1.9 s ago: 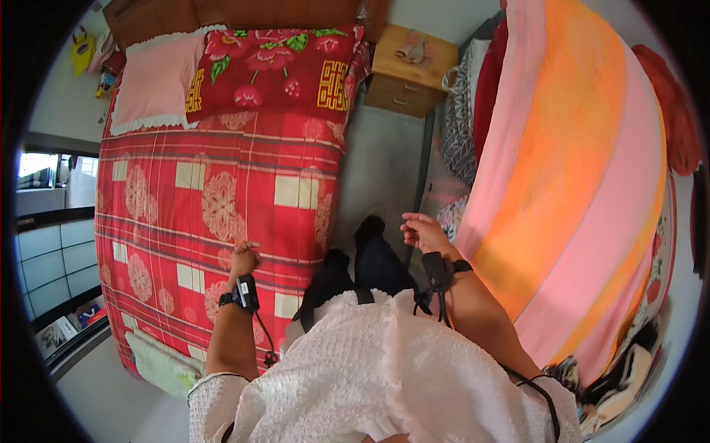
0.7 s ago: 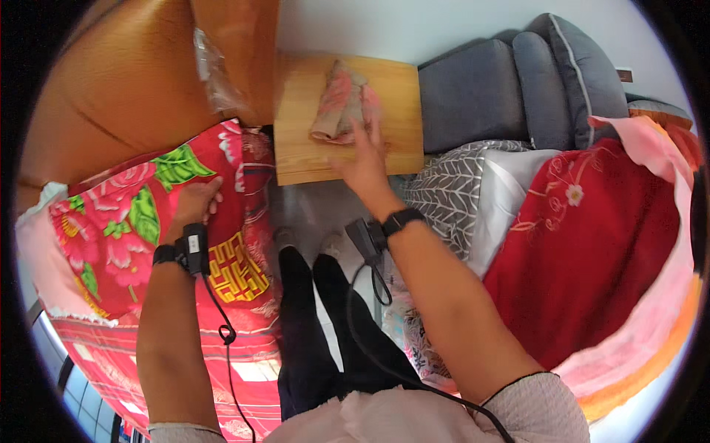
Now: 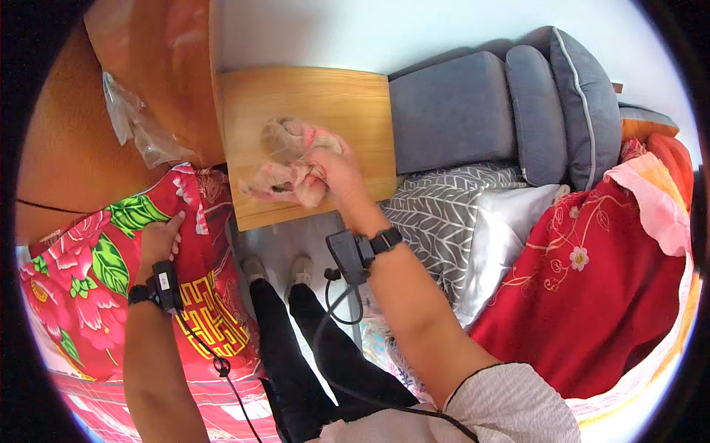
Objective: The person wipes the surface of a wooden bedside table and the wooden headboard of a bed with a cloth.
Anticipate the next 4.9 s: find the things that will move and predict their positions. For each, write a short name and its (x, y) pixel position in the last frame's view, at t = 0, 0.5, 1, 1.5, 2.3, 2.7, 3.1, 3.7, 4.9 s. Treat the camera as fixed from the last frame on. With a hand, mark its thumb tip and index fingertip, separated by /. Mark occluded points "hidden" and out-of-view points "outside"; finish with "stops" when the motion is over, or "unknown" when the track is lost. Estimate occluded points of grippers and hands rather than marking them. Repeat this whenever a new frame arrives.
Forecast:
pink and beige cloth: (293, 163) (288, 167) (275, 203) (356, 155) (265, 128) (318, 266) (381, 246) (503, 63) (496, 142)
left hand: (182, 212)/(174, 243) (181, 211)/(172, 240) (186, 211)/(176, 239) (185, 211)/(174, 239) (183, 208)/(173, 238) (203, 218)/(199, 225) (401, 247)/(376, 155) (500, 76)/(493, 33) (480, 147)/(484, 133)
right hand: (303, 150)/(309, 135) (291, 174)/(305, 146) (285, 196)/(291, 166) (336, 143)/(348, 129) (265, 143)/(258, 127) (322, 256)/(323, 230) (417, 210)/(364, 191) (435, 209)/(418, 195) (416, 219)/(403, 199)

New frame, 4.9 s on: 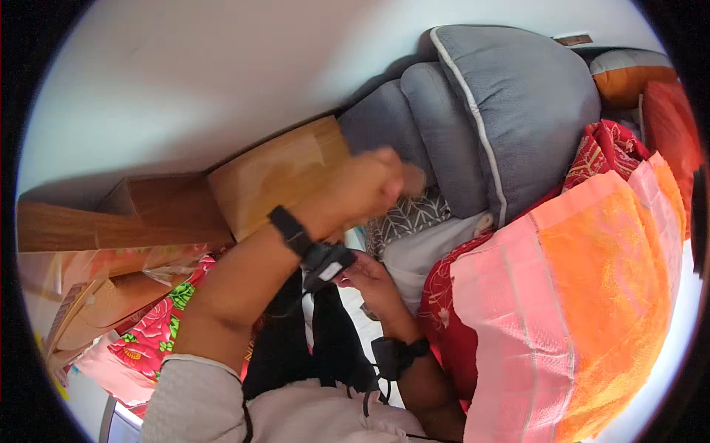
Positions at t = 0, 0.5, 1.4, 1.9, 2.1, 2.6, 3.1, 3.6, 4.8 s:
pink and beige cloth: (408, 179) (430, 202) (464, 156) (482, 146) (476, 156) (437, 179) (290, 220) hidden hidden
left hand: (393, 190)/(398, 171) (415, 208)/(429, 197) (454, 159)/(506, 122) (462, 144)/(519, 117) (449, 160)/(515, 127) (418, 196)/(486, 145) (269, 254)/(291, 134) unknown
right hand: (344, 271)/(338, 254) (342, 267)/(337, 255) (365, 246)/(354, 234) unknown

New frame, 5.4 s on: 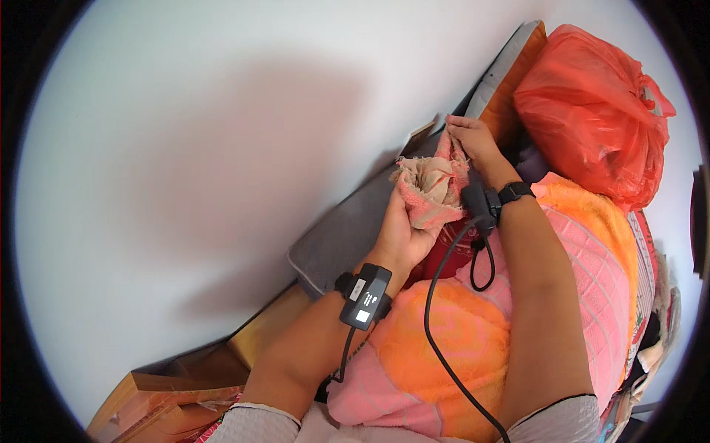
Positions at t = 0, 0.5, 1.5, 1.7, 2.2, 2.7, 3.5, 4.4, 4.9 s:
pink and beige cloth: (432, 186) (424, 190) (418, 198) (406, 195) (421, 183) (421, 178) (416, 176) (389, 193) (314, 284)
left hand: (403, 173)/(429, 167) (400, 179)/(423, 173) (390, 187)/(418, 178) (373, 186)/(400, 174) (399, 178)/(420, 167) (406, 169)/(424, 161) (398, 171)/(414, 162) (361, 200)/(378, 189) (280, 301)/(298, 270)
right hand: (445, 126)/(441, 119) (438, 130)/(434, 123) (461, 142)/(450, 133) (454, 152)/(442, 147) (452, 139)/(452, 138) (440, 133)/(446, 138) (438, 125)/(446, 127) (424, 135)/(425, 134) (404, 184)/(390, 169)

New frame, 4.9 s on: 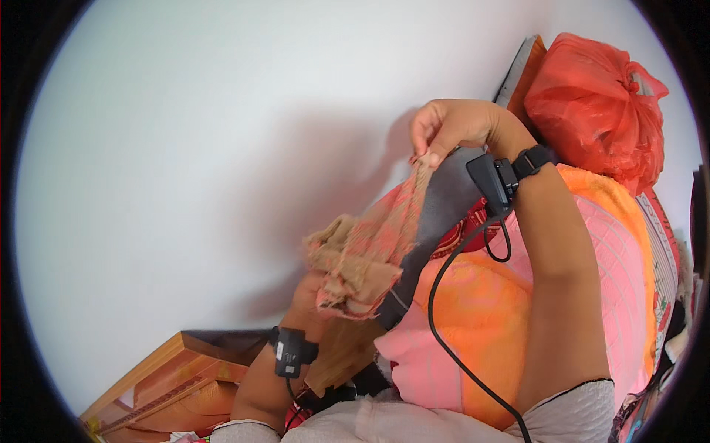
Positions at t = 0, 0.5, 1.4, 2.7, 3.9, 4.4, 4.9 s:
pink and beige cloth: (361, 253) (244, 408) outside outside (254, 427) (277, 418) (271, 409)
left hand: (328, 274)/(344, 251) (214, 366)/(236, 355) outside/(273, 431) outside/(306, 434) (232, 430)/(231, 402) (243, 408)/(244, 391) (244, 393)/(249, 385)
right hand: (430, 164)/(418, 154) (216, 410)/(205, 403) outside outside/(327, 436) (245, 423)/(231, 406) (249, 397)/(244, 398) (255, 420)/(243, 387)

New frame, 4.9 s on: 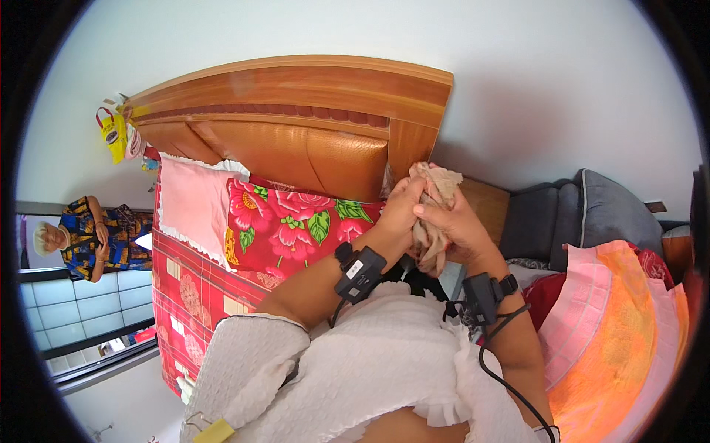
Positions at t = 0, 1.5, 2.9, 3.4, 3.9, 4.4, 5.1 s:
pink and beige cloth: (435, 210) (399, 197) (407, 174) (382, 174) (311, 132) (339, 138) (386, 147)
left hand: (422, 174)/(434, 173) (371, 144)/(366, 150) (371, 132)/(367, 139) (326, 142)/(329, 144) (266, 118)/(267, 121) (303, 119)/(297, 123) (348, 135)/(346, 131)
right hand: (423, 204)/(431, 168) (402, 172)/(379, 178) (419, 153)/(400, 147) (394, 154)/(375, 156) (303, 108)/(290, 113) (311, 144)/(307, 127) (367, 168)/(362, 136)

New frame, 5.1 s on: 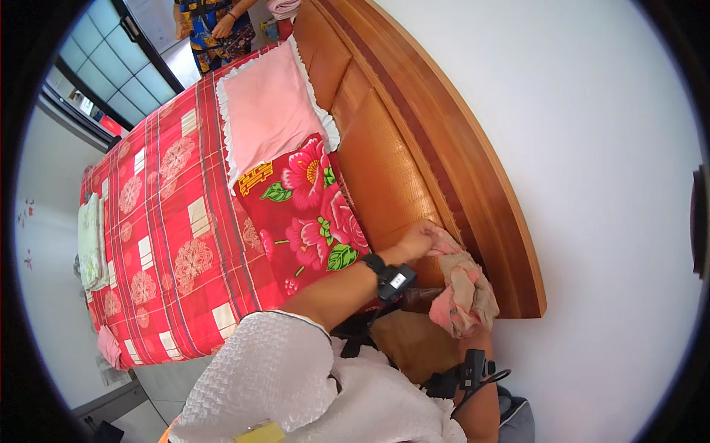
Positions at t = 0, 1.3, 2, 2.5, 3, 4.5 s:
pink and beige cloth: (463, 288) (461, 271) (468, 324) (462, 321) (462, 321) (470, 335)
left hand: (441, 238)/(442, 233) (449, 211)/(444, 210) (477, 274)/(470, 270) (473, 272)/(459, 270) (475, 270)/(461, 267) (480, 276)/(478, 265)
right hand: (450, 300)/(469, 279) (446, 277)/(465, 250) (452, 322)/(471, 309) (455, 323)/(458, 307) (443, 327)/(463, 312) (484, 342)/(475, 323)

